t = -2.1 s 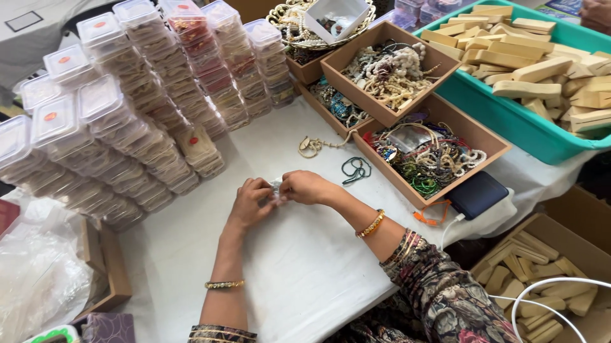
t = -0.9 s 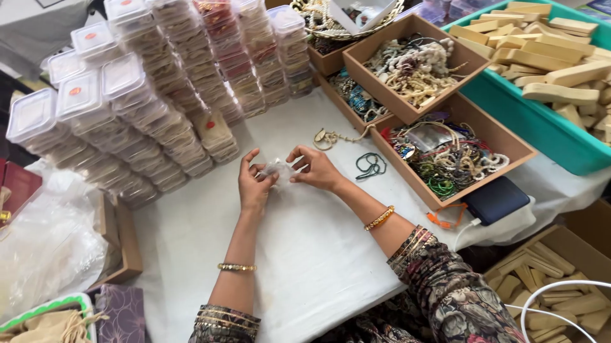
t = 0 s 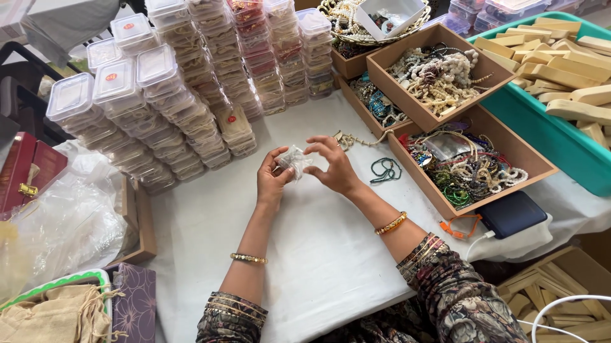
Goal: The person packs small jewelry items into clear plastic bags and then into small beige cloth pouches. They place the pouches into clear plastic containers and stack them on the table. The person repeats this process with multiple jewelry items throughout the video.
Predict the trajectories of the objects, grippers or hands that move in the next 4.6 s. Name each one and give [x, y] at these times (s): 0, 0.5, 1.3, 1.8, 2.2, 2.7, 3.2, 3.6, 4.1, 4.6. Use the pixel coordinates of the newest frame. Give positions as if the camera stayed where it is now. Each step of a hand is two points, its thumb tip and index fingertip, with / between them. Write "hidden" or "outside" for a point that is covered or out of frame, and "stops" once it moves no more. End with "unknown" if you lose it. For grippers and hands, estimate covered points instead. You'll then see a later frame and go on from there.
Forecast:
small clear bag with dark necklace: [293, 162] [304, 170] [300, 165] [301, 166] [303, 182] [302, 190] [300, 198] [304, 185] [304, 182] [323, 155]
beige cloth drawstring pouch: hidden hidden hidden hidden hidden hidden hidden hidden [81, 314] [265, 196]
left hand: [293, 169]/[287, 148] [301, 167]/[298, 156] [288, 165]/[289, 162] [293, 166]/[290, 164] [289, 179]/[291, 182] [293, 185]/[295, 190] [289, 199]/[271, 189] [96, 279]/[95, 257] [70, 281]/[66, 278] [306, 186]/[309, 187]
right hand: [304, 169]/[307, 153] [311, 167]/[307, 159] [303, 177]/[302, 162] [307, 173]/[303, 158] [307, 188]/[299, 165] [309, 189]/[301, 163] [307, 199]/[297, 193] [308, 186]/[300, 180] [309, 185]/[304, 179] [324, 159]/[320, 152]

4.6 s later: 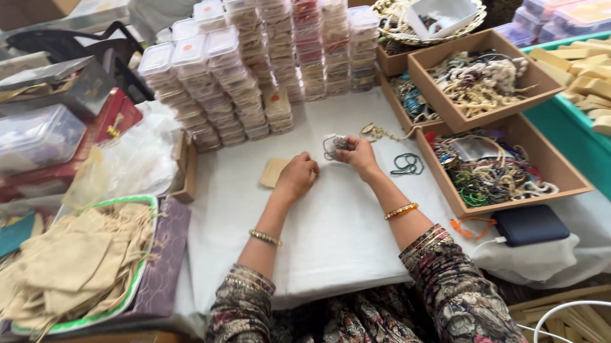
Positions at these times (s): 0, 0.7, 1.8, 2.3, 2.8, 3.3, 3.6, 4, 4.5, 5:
small clear bag with dark necklace: [336, 147] [319, 168] hidden hidden hidden hidden hidden hidden hidden hidden
beige cloth drawstring pouch: [275, 172] [281, 177] [289, 173] [307, 181] [306, 170] [309, 171] [311, 162] [313, 164] [319, 177] [321, 175]
left hand: [313, 171]/[316, 172] [305, 166]/[300, 157] [322, 169]/[319, 154] [307, 162]/[306, 164] [292, 153]/[294, 157] [303, 158]/[303, 158] [304, 157]/[303, 157] [310, 163]/[310, 155] [314, 179]/[309, 175] [316, 178]/[305, 167]
right hand: [337, 150]/[335, 143] [322, 171]/[319, 166] [323, 171]/[322, 169] [317, 167]/[317, 162] [308, 175]/[312, 154] [314, 166]/[316, 155] [321, 154]/[323, 146] [316, 158]/[322, 130] [330, 180]/[333, 174] [324, 173]/[328, 158]

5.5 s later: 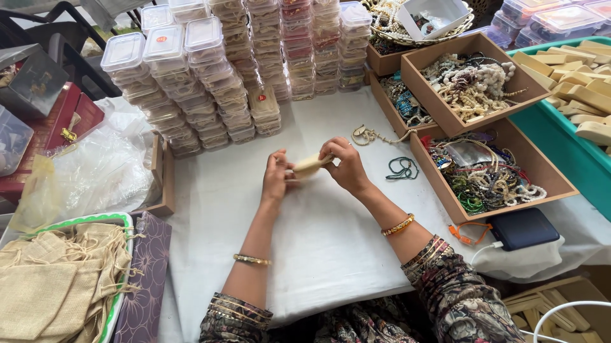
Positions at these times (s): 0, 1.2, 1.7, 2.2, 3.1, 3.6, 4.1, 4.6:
beige cloth drawstring pouch: [311, 166] [306, 166] [306, 168] [305, 167] [304, 163] [302, 156] [308, 175] [317, 171]
cream bead necklace with pendant: [368, 135] [397, 139] [463, 143] hidden hidden hidden hidden hidden
left hand: [286, 154]/[285, 151] [307, 166]/[301, 156] [308, 169]/[302, 159] [307, 168]/[301, 158] [307, 165]/[298, 152] [312, 168]/[298, 149] [306, 162]/[299, 159] [63, 227]/[41, 186]
right hand: [319, 162]/[323, 157] [358, 156]/[351, 154] [483, 103]/[474, 102] [395, 172]/[381, 159] [368, 160]/[369, 143] [312, 166]/[308, 159] [307, 178]/[300, 161] [315, 171]/[311, 161]

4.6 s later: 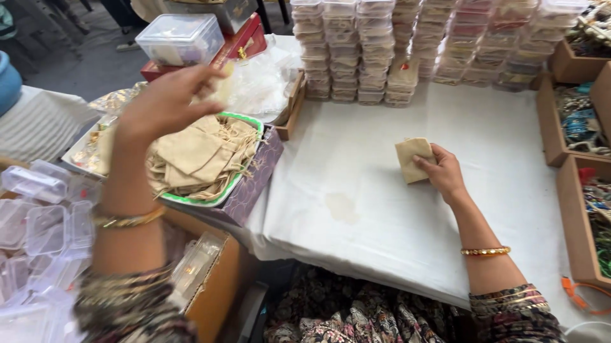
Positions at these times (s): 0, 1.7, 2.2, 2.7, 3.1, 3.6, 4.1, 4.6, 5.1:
beige cloth drawstring pouch: [415, 159] [431, 156] [467, 141] [459, 138] [412, 172] [402, 176] [411, 181] stops
small clear lidded plastic container: hidden hidden [426, 167] [417, 161] [409, 173] stops
right hand: [414, 158]/[414, 147] [436, 152]/[432, 146] [473, 138]/[472, 134] [474, 141]/[478, 134] [416, 163]/[422, 155] [415, 175]/[410, 169] [425, 179]/[422, 170] [444, 161]/[446, 157] [444, 182]/[430, 183]

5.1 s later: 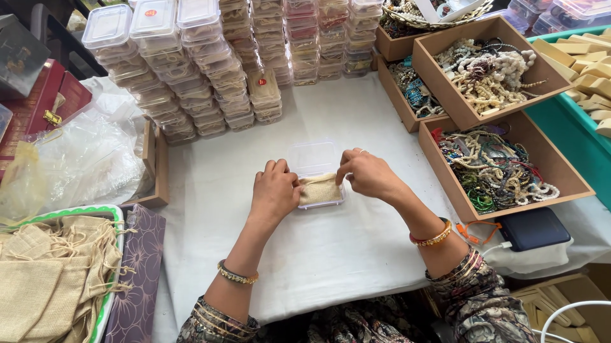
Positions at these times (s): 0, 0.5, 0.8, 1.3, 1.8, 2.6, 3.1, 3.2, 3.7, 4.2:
small clear lidded plastic container: [319, 192] [317, 192] [315, 194] [317, 196] [315, 193] [296, 102] [274, 81] [266, 80] stops
left hand: [300, 188]/[296, 187] [292, 180]/[280, 156] [291, 184]/[300, 172] [303, 215]/[307, 180] [297, 207]/[307, 176] [293, 168]/[284, 145] [296, 168]/[290, 151] [293, 167]/[288, 151] [299, 175]/[291, 157] outside/[292, 296]
right hand: [350, 179]/[339, 184] [340, 148]/[337, 131] [333, 199]/[326, 189] [335, 217]/[320, 187] [339, 218]/[314, 183] [312, 124]/[311, 111] [288, 99]/[287, 79] [293, 100]/[292, 77] [324, 160]/[320, 143] [325, 170]/[317, 154]

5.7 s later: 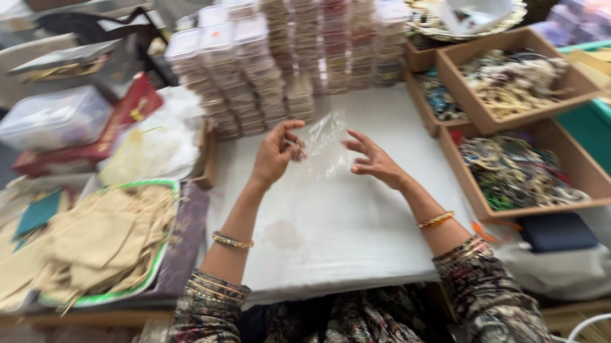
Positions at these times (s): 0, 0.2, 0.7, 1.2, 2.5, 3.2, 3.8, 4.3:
empty clear plastic bag: [323, 145] [335, 162] [328, 165] [342, 166] [283, 170] stops
left hand: [298, 147]/[301, 124] [322, 155]/[322, 139] [303, 156]/[306, 145] [358, 192]/[361, 165] [328, 156]/[357, 157] [329, 159]/[349, 159] [338, 164]/[344, 153] [344, 174]/[344, 149]
right hand: [348, 171]/[347, 135] [349, 163]/[349, 142] [347, 176]/[356, 138] [426, 145]/[427, 127] [350, 155]/[350, 149] [349, 158]/[342, 155] [345, 156]/[331, 154] [347, 159]/[334, 154]

